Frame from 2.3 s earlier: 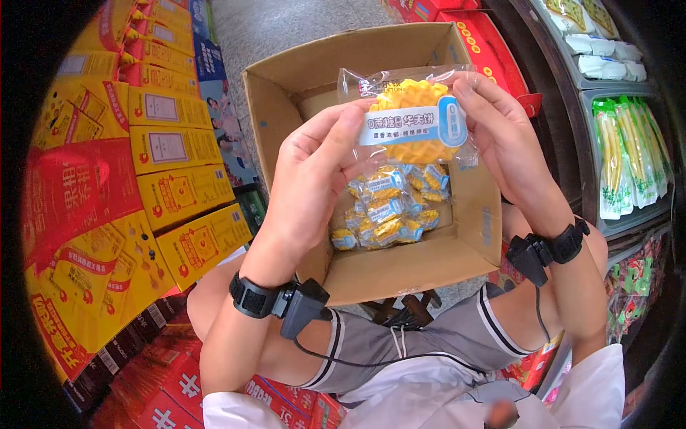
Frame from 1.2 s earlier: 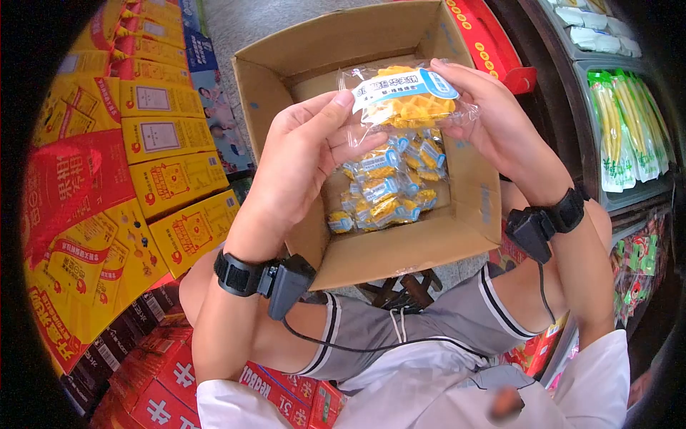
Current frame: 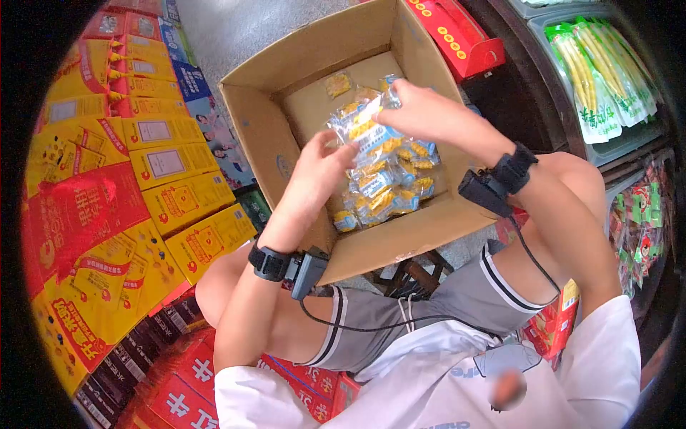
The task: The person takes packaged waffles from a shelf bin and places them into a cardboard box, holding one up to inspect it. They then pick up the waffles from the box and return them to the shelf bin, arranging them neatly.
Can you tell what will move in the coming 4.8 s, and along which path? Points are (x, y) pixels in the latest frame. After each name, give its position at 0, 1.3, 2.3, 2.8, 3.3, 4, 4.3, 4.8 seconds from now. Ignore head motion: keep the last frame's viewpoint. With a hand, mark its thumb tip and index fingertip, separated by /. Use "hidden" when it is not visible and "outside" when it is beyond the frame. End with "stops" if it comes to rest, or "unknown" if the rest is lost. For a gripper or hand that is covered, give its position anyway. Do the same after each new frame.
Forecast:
yellow waffle in clear wrapper: (368, 131) (360, 185) hidden hidden hidden hidden hidden hidden
left hand: (355, 144)/(341, 136) (345, 171)/(320, 167) (357, 207)/(327, 190) (411, 204)/(391, 171) unknown

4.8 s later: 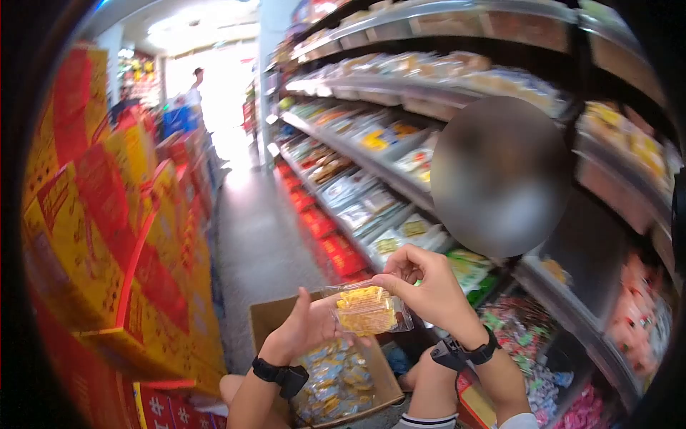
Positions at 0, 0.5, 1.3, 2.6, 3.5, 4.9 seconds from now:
yellow waffle in clear wrapper: (367, 309) (301, 315) (301, 327) (303, 316) (304, 310) (293, 313)
left hand: (316, 287)/(367, 298) (290, 307)/(301, 314) (295, 313)/(304, 321) (289, 321)/(292, 311) (290, 313)/(290, 306) (275, 306)/(288, 304)
right hand: (380, 281)/(392, 276) (318, 301)/(321, 297) (319, 316)/(323, 313) (322, 318)/(321, 310) (322, 302)/(318, 304) (312, 306)/(303, 307)

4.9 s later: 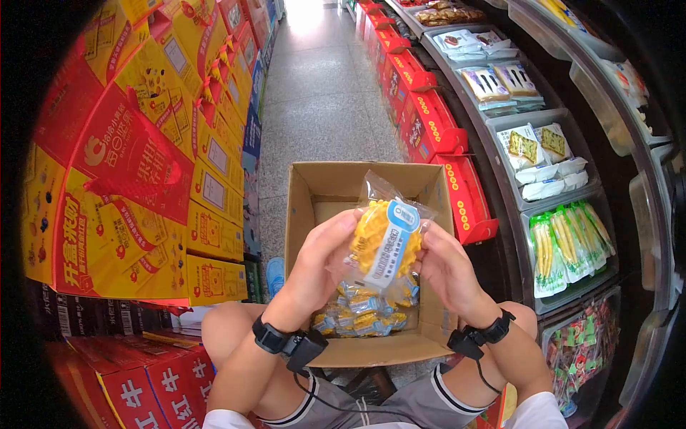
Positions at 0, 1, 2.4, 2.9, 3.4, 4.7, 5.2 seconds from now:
yellow waffle in clear wrapper: (386, 240) (398, 241) (393, 269) hidden hidden hidden hidden
yellow waffle in clear wrapper: hidden hidden hidden hidden (646, 328) hidden (511, 309)
left hand: (351, 217)/(376, 210) (373, 231)/(385, 222) (359, 287)/(340, 270) (406, 290)/(389, 266) (448, 295)/(448, 282) unknown
right hand: (428, 233)/(404, 221) (432, 255)/(423, 232) (413, 282)/(414, 263) (429, 271)/(437, 259) (541, 276)/(539, 259) unknown

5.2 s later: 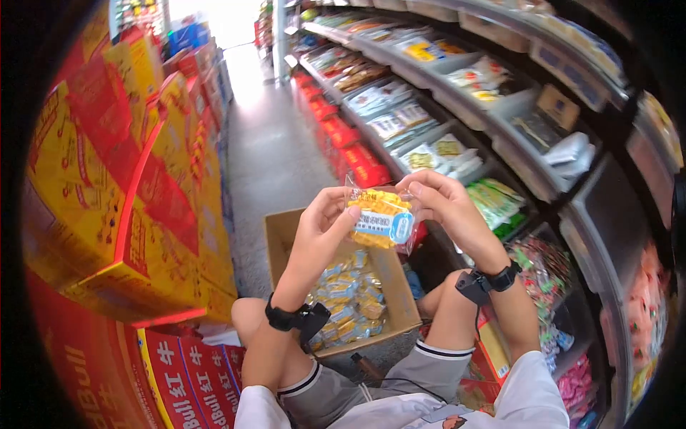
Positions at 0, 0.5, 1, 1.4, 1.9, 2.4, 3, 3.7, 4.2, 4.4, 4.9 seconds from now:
yellow waffle in clear wrapper: (379, 218) (331, 239) (328, 240) (332, 244) (339, 286) (338, 283) hidden hidden hidden hidden hidden
left hand: (359, 209)/(358, 195) (316, 226)/(317, 230) (315, 229)/(318, 238) (322, 235)/(321, 242) (336, 283)/(324, 291) (330, 265)/(317, 263) (350, 255)/(340, 249) (353, 264)/(345, 257) (347, 267)/(341, 258) (351, 271)/(344, 262) (353, 277)/(347, 266)
right hand: (414, 187)/(402, 190) (342, 225)/(338, 223) (339, 224)/(336, 226) (341, 233)/(338, 234) (346, 287)/(345, 281) (349, 273)/(349, 265) (355, 253)/(352, 239) (373, 208)/(371, 202) (510, 135)/(521, 112) (515, 144)/(526, 120) (555, 181)/(570, 163)

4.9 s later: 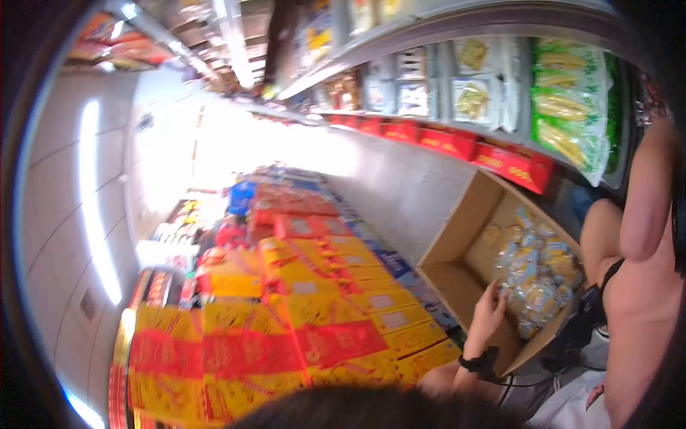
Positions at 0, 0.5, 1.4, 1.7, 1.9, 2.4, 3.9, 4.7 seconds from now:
left hand: (505, 296)/(497, 283) (506, 309)/(499, 290) (513, 305)/(501, 288) (511, 301)/(499, 283) (513, 300)/(505, 283) (541, 284)/(538, 269) unknown

